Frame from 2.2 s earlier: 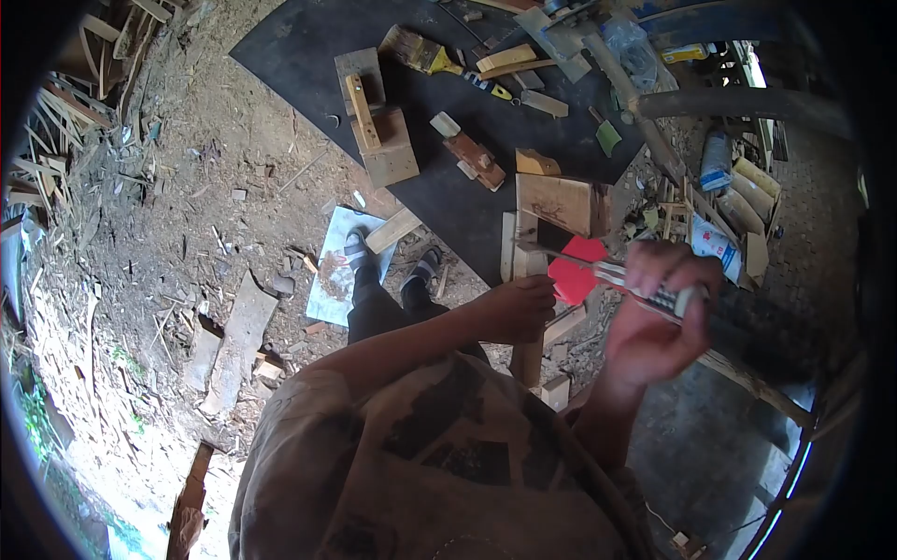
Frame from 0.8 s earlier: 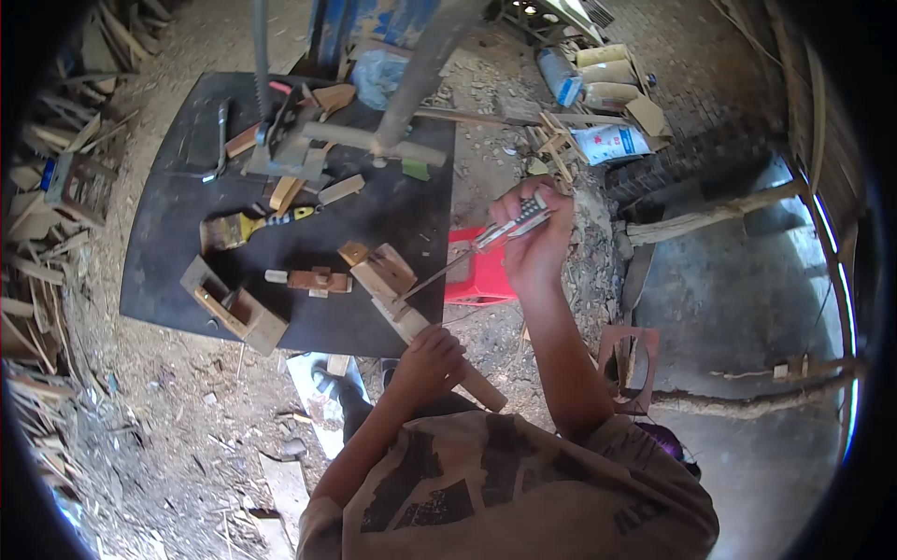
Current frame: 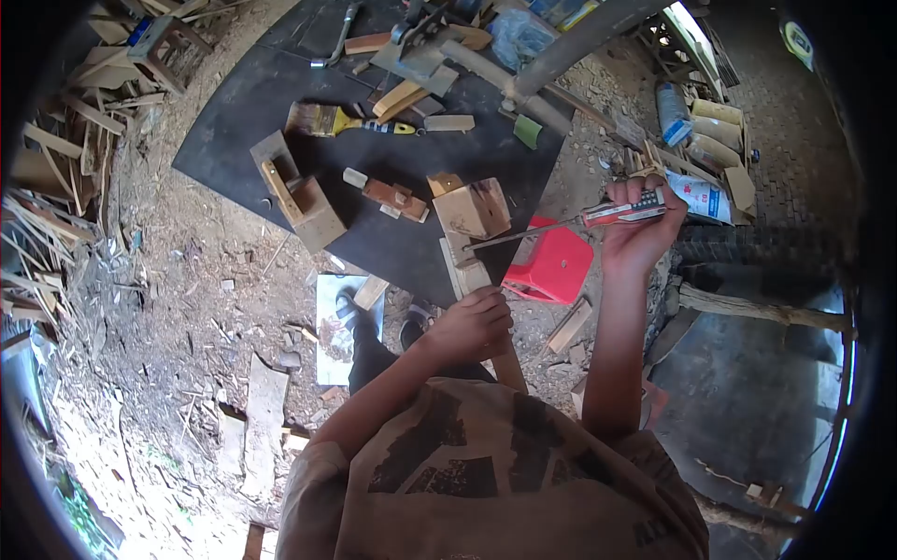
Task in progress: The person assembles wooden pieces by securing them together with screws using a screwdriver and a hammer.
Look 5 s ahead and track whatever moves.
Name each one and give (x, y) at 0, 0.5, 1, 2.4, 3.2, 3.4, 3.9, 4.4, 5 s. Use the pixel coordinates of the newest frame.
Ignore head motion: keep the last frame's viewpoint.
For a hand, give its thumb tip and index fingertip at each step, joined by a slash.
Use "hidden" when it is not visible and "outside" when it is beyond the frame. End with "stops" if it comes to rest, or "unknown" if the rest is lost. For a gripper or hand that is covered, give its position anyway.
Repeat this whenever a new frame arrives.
long screwdriver with red and white patterned handle: (577, 220) (562, 242) (549, 250) (529, 261) (542, 287) (544, 269) (522, 257) (521, 267) (526, 277)
left hand: (501, 345)/(507, 328) (503, 344)/(503, 323) (501, 319)/(499, 300) (501, 317)/(493, 305) (496, 320)/(488, 313) stops
right hand: (671, 189)/(650, 190) (640, 232)/(620, 244) (686, 222)/(655, 245) (588, 289)/(582, 250) (551, 313)/(573, 298) (584, 297)/(569, 256) (551, 271)/(542, 237) (540, 286)/(544, 253) (529, 293)/(556, 292)

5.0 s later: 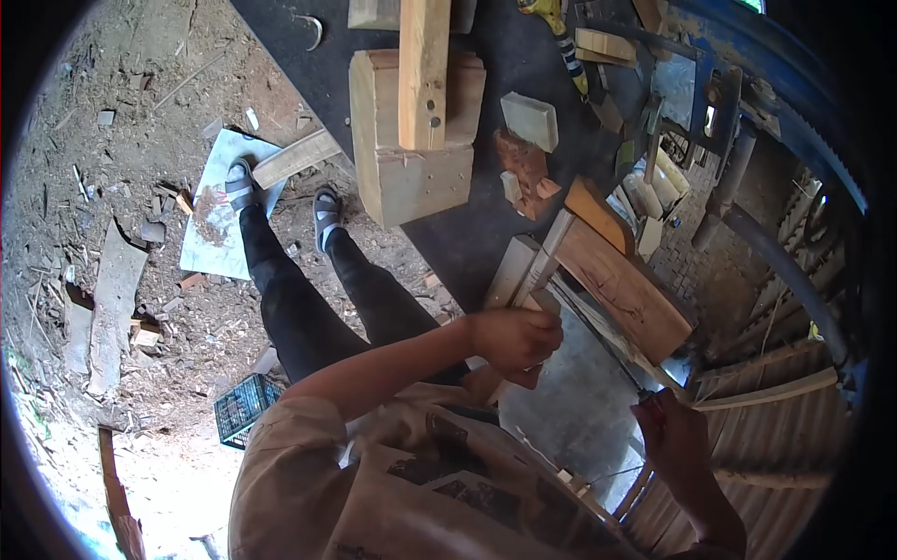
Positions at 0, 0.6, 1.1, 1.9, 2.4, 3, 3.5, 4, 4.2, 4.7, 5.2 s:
long screwdriver with red and white patterned handle: (626, 375) (627, 385) (642, 388) (604, 379) (541, 350) (550, 332) (583, 312) hidden hidden hidden (552, 272)
wooden assembly of planks and blocks: (540, 277) (544, 277) (541, 274) (551, 279) (529, 302) (520, 348) (544, 449) (581, 518) (557, 533) (571, 513) (541, 448)
left hand: (532, 368)/(532, 349) (525, 362)/(525, 347) (532, 366)/(534, 349) (530, 359)/(539, 349) (515, 348)/(501, 334) (505, 384)/(494, 364) (501, 484)/(490, 445) (473, 522)/(486, 503) (458, 531)/(469, 510) (460, 518)/(469, 495) (491, 483)/(455, 475)
right hand: (638, 406)/(651, 409) (648, 395)/(647, 444) (663, 392)/(654, 421) (608, 416)/(616, 407) (524, 389)/(516, 380) (531, 369)/(530, 356) (532, 355)/(570, 324) outside/(619, 504) outside/(605, 511) (585, 555)/(618, 491) (494, 328)/(523, 295)

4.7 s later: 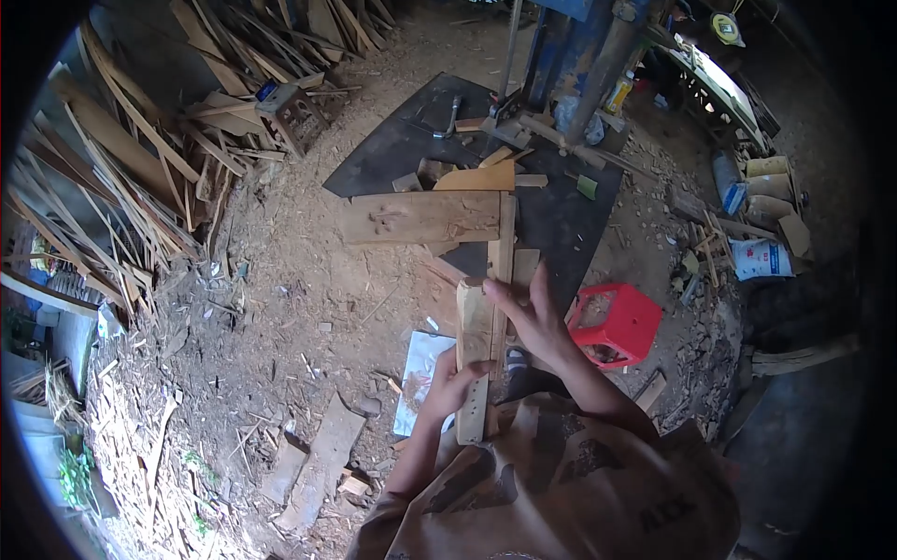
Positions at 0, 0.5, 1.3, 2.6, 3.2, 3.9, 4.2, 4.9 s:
long screwdriver with red and white patterned handle: hidden (527, 249) (699, 229) (721, 235) (683, 296) (664, 278) stops
wooden assembly of planks and blocks: (485, 273) (468, 262) (572, 207) (622, 198) (614, 209) (622, 208) stops
left hand: (484, 368)/(492, 352) (495, 329)/(462, 315) (563, 279)/(528, 262) (596, 165)/(588, 184) (588, 170)/(594, 175) (603, 175)/(603, 184) stops
right hand: (495, 282)/(510, 251) (514, 290)/(532, 273) (667, 262)/(664, 245) (685, 248)/(694, 229) (683, 316)/(683, 304) (679, 311)/(681, 291) stops

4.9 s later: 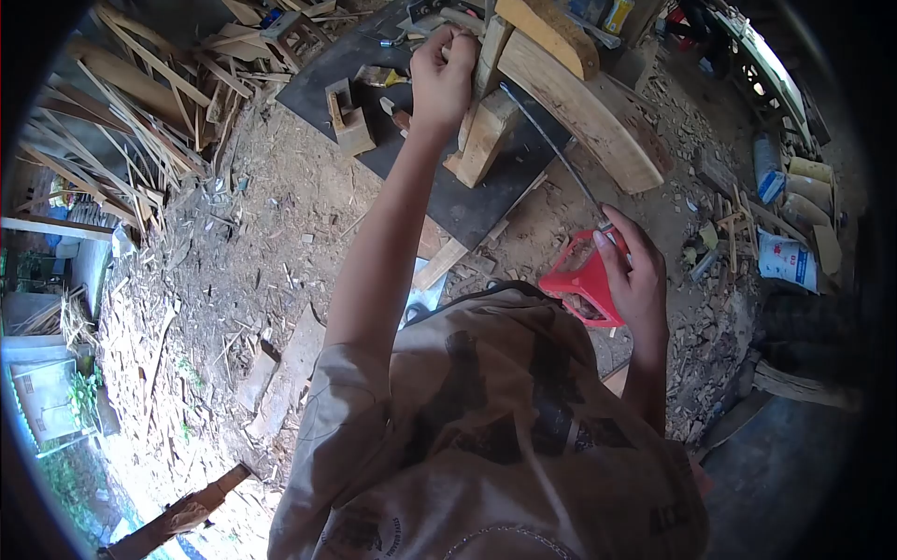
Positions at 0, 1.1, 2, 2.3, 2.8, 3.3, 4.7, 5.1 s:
long screwdriver with red and white patterned handle: (579, 182) (607, 179) (584, 169) (565, 158) (591, 224) (603, 253) (622, 249) (616, 265)
wooden assembly of planks and blocks: (507, 81) (530, 61) (490, 37) (484, 31) (460, 29) (462, 33) (507, 47) (514, 57)
left hand: (466, 36)/(475, 50) (474, 21)/(482, 33) (458, 13)/(472, 22) outside/(457, 24) (439, 2)/(442, 30) (438, 7)/(448, 34) (494, 18)/(487, 39) (486, 27)/(486, 47)
right hand: (603, 238)/(607, 208) (626, 205)/(629, 179) (611, 242)/(623, 182) (630, 268)/(636, 233) (591, 290)/(606, 266) (566, 272)/(575, 269) (590, 249)/(596, 254) (591, 267)/(594, 267)

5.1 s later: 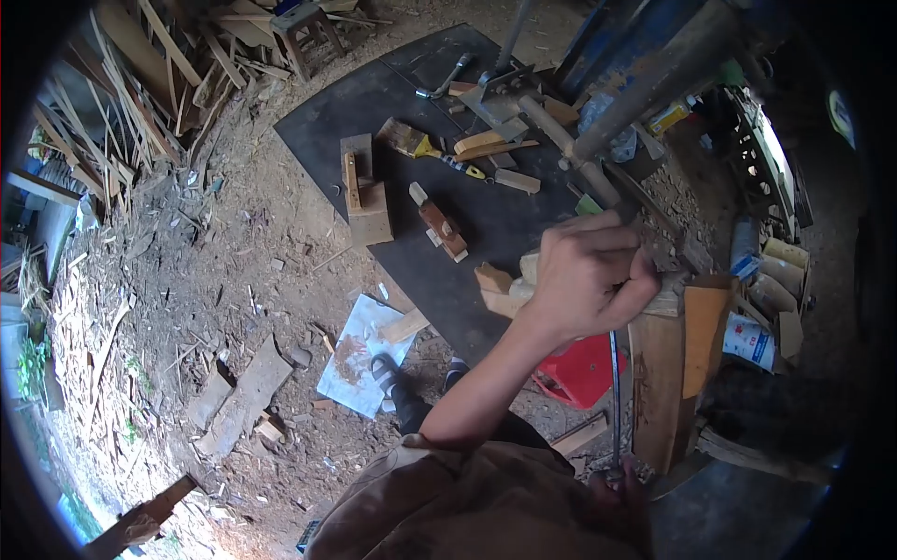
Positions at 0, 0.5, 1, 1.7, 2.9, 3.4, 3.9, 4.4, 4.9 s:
long screwdriver with red and white patterned handle: (617, 420) (597, 392) (477, 207) (475, 218) stops
wooden assembly of planks and blocks: (652, 322) (649, 330) (658, 354) (682, 340) (604, 392) (440, 439) (131, 415) (142, 510) (164, 422)
left hand: (636, 253)/(620, 272) (646, 263)/(616, 277) (653, 281)/(631, 297) (688, 283)/(668, 290) (450, 318)/(470, 315) (457, 335)/(489, 331) (67, 352)/(80, 334) unknown
right hand: (608, 456)/(605, 442) (625, 423)/(609, 404) (661, 307)/(624, 288) (675, 428)/(669, 391) (623, 486)/(627, 420) outside/(495, 500) (233, 530)/(258, 490) (213, 526)/(233, 493) (159, 483)/(160, 458)

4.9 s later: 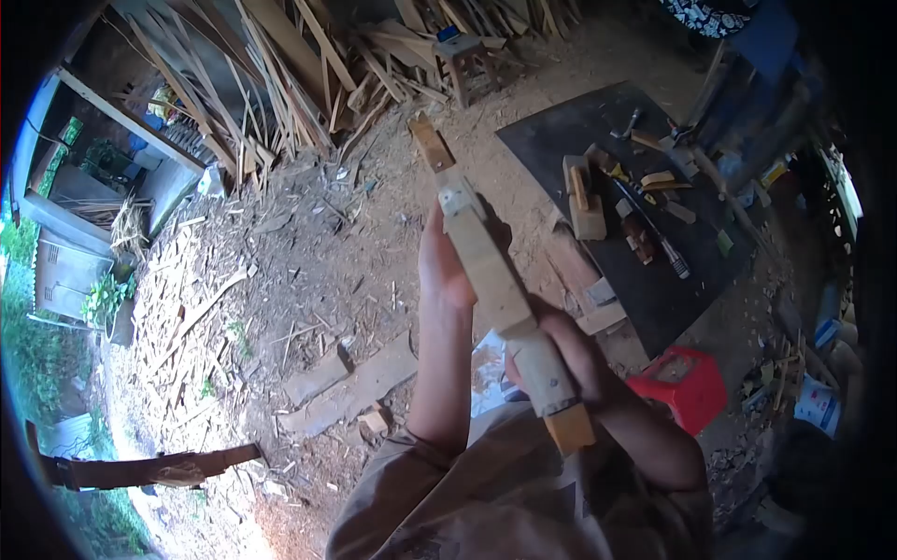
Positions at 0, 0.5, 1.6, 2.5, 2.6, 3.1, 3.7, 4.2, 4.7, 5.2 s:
wooden assembly of planks and blocks: (505, 294) (603, 296) (751, 278) (594, 270) (580, 271) (521, 279) (536, 299) (469, 284) (479, 297) (498, 307)
left hand: (438, 195)/(462, 192) (470, 183)/(517, 148) (747, 255)/(715, 225) (558, 221)/(561, 217) (542, 222)/(552, 218) (477, 246)/(500, 237) (501, 246)/(542, 262) (370, 267)/(379, 228) (384, 253)/(416, 229) (388, 252)/(426, 231)
right hand: (530, 329)/(493, 325) (664, 246)/(644, 331) (766, 310)/(769, 269) (634, 283)/(636, 262) (621, 283)/(626, 263) (557, 305)/(579, 276) (512, 417)/(513, 373) (539, 369)/(552, 297) (571, 373)/(563, 314) (586, 349)/(583, 299)

